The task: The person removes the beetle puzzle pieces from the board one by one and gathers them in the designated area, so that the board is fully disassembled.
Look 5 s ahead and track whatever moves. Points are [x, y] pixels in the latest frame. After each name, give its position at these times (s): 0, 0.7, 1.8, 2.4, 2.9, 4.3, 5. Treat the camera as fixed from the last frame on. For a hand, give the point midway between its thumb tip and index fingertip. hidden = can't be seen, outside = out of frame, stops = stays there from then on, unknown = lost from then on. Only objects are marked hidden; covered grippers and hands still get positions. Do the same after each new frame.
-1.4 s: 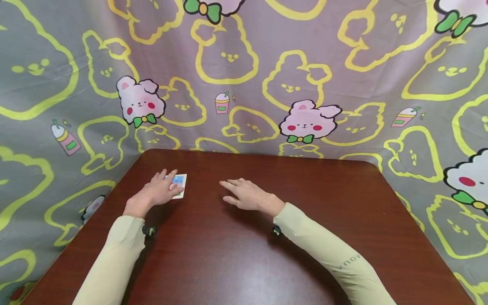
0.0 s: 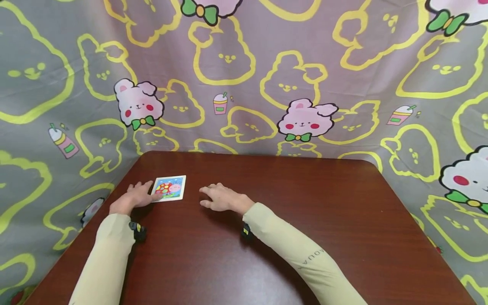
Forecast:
white beetle puzzle board: [168, 188] [171, 191] [182, 197] [189, 196] [194, 195] [220, 190] [232, 192]
blue and red puzzle piece: [162, 182] [164, 186] [174, 190] [181, 190] [187, 189] [211, 185] [224, 186]
blue tabbed puzzle piece: [170, 180] [172, 184] [182, 189] [189, 189] [195, 188] [218, 184] [231, 185]
blue corner puzzle piece: [178, 180] [180, 183] [191, 190] [197, 190] [203, 187] [227, 184] [240, 186]
left hand: [153, 189] [157, 193] [169, 198] [176, 197] [184, 196] [208, 192] [222, 193]
right hand: [199, 198] [194, 202] [190, 208] [198, 205] [205, 202] [231, 199] [245, 203]

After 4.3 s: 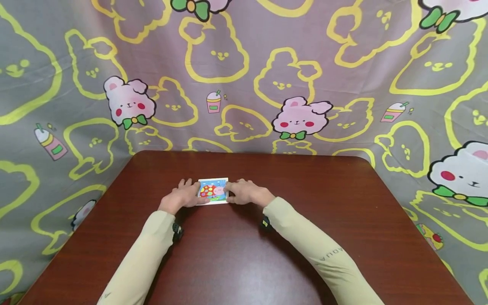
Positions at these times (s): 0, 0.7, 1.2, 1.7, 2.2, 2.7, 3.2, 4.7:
white beetle puzzle board: [213, 191] [226, 193] [233, 193] [241, 194] [253, 194] [255, 194] hidden [256, 196]
blue and red puzzle piece: [205, 185] [218, 186] [226, 186] [235, 187] [245, 187] stops
blue tabbed puzzle piece: [213, 184] [226, 185] [233, 185] [242, 186] [253, 186] [255, 186] [255, 186] hidden
blue corner puzzle piece: [221, 184] [234, 185] [242, 185] [250, 186] [261, 186] [263, 186] [262, 186] hidden
left hand: [203, 192] [216, 193] [222, 193] [232, 194] [243, 194] [244, 193] unknown
right hand: [225, 199] [239, 203] [247, 201] [256, 203] [268, 203] [267, 202] [263, 190] [249, 185]

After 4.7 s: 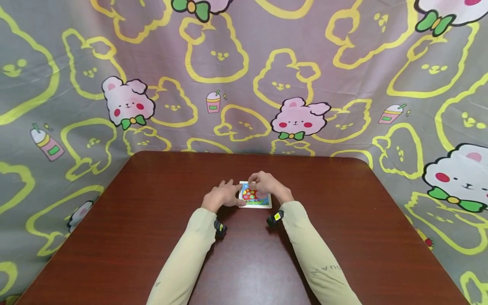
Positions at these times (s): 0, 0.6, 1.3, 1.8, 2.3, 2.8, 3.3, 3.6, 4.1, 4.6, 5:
blue and red puzzle piece: [246, 187] [246, 187] [246, 187] [246, 187] [246, 187] [245, 186] [245, 186] [245, 186] [251, 185] [260, 186] [269, 187]
right hand: [248, 186] [246, 187] [246, 188] [247, 187] [246, 187] [247, 186] [247, 183] [247, 182] [252, 182] [262, 183] [270, 183]

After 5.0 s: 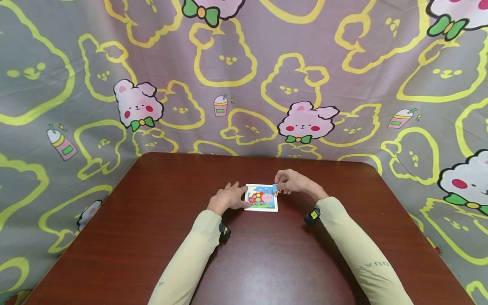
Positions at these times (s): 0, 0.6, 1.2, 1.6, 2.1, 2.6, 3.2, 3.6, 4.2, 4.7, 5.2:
blue and red puzzle piece: [275, 190] [288, 191] [293, 190] stops
right hand: [276, 186] [289, 188] [293, 189] [291, 189] [278, 186] [266, 188] [262, 192] [262, 191] [261, 188] stops

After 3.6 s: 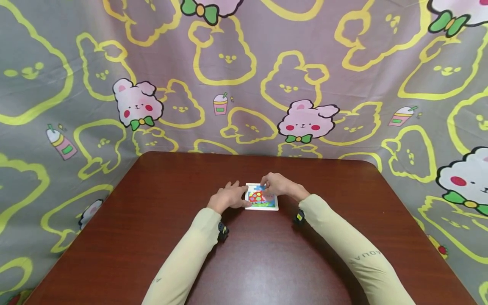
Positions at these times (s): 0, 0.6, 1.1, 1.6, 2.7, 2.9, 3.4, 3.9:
blue tabbed puzzle piece: [259, 188] [260, 186] [260, 186] [259, 184] [287, 181] [292, 183] [304, 187] [307, 188]
right hand: [261, 190] [261, 188] [259, 187] [257, 188] [289, 180] [294, 181] [305, 184] [308, 187]

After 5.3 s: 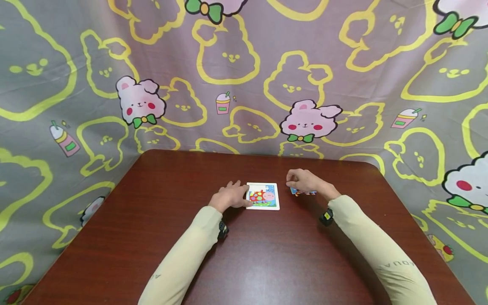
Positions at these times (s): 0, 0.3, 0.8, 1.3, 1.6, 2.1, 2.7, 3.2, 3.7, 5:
blue corner puzzle piece: [271, 188] [271, 188] [271, 188] [270, 189] [270, 187] [270, 186] [269, 186] [272, 182] [284, 183] [310, 184]
right hand: [287, 184] [279, 185] [272, 189] [270, 191] [270, 190] [270, 188] [269, 185] [273, 181] [285, 181] [311, 182]

